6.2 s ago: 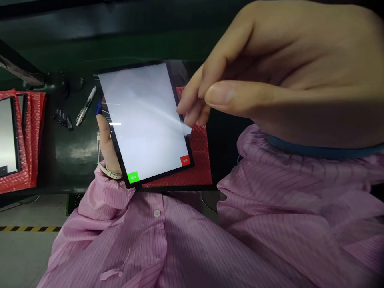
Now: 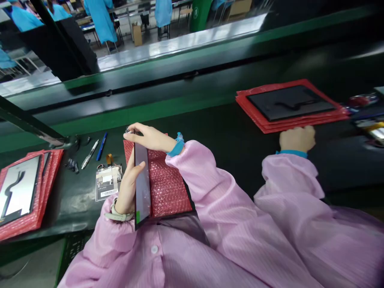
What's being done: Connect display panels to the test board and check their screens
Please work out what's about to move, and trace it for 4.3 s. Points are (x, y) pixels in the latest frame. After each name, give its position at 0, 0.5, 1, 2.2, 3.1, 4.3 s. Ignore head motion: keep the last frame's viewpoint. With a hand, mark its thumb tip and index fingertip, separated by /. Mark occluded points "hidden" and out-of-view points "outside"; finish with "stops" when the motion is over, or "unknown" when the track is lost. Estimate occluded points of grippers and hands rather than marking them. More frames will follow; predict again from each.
display panel with flex cable: (142, 180) (149, 184) (151, 185) (167, 170) (157, 177) (154, 176)
left hand: (144, 160)/(140, 145) (115, 191)/(117, 185) (122, 193)/(123, 185) (137, 206)/(142, 198) (119, 188)/(120, 183) (107, 170)/(110, 167)
right hand: (124, 133)/(128, 134) (136, 139)/(144, 142) (136, 141)/(144, 143) (161, 129)/(157, 114) (154, 147)/(155, 140) (139, 161)/(141, 165)

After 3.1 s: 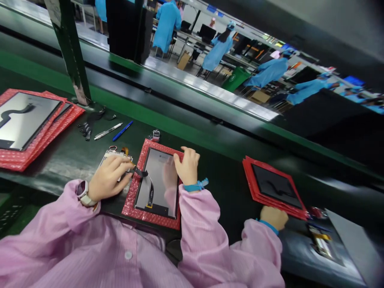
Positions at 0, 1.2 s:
left hand: (131, 174)/(135, 170) (128, 151)/(131, 150)
right hand: (172, 155)/(174, 150) (155, 159)/(152, 164)

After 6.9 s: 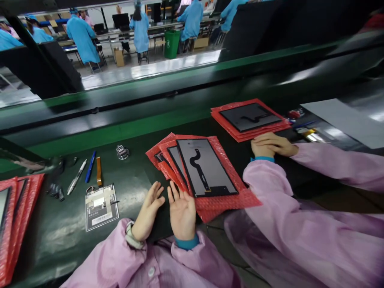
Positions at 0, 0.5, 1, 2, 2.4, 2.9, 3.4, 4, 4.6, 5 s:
display panel with flex cable: (206, 166) (201, 165) (198, 160) (163, 187) (141, 195) (138, 189) stops
red bubble wrap sleeve: (211, 176) (203, 177) (199, 169) (166, 194) (144, 200) (137, 194) stops
stack of panels in red sleeves: (171, 162) (174, 161) (175, 149) (196, 166) stops
blue marker pen: (91, 166) (91, 166) (91, 166) (91, 166) (91, 166) (91, 170) (133, 170) (142, 203) (142, 206) (153, 200)
blue pen cap: hidden hidden hidden hidden hidden hidden hidden hidden (135, 225) (146, 248)
left hand: (163, 197)/(159, 181) (177, 174)/(166, 159) (180, 170)/(178, 165) (152, 200)/(153, 193) (134, 213)/(127, 198) (95, 177)/(93, 177) (119, 177)/(122, 176) (145, 209)/(147, 218) (146, 235)/(143, 234) (146, 257)/(143, 253)
right hand: (159, 201)/(154, 185) (213, 154)/(219, 154) (213, 156)/(220, 150) (222, 174)/(214, 172) (151, 226)/(151, 206) (140, 208)/(137, 191) (131, 187)/(130, 176) (135, 205)/(124, 206) (144, 205)/(139, 209) (147, 193)/(145, 193)

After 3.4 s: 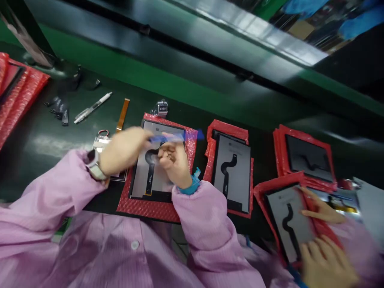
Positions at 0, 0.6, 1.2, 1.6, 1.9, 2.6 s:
blue marker pen: (174, 137) (176, 188) (187, 199) (190, 191) (188, 204) (195, 200)
blue pen cap: hidden hidden (143, 196) (142, 219) (147, 213) (155, 201)
left hand: (145, 134)/(145, 133) (164, 189)/(159, 195) (158, 218)/(149, 210) (138, 225)/(139, 223) (142, 220)/(139, 223) (159, 207)/(162, 203)
right hand: (159, 155)/(157, 139) (156, 179)/(140, 171) (184, 196)/(156, 185) (172, 172)/(171, 171) (166, 186)/(171, 200) (207, 203)/(197, 188)

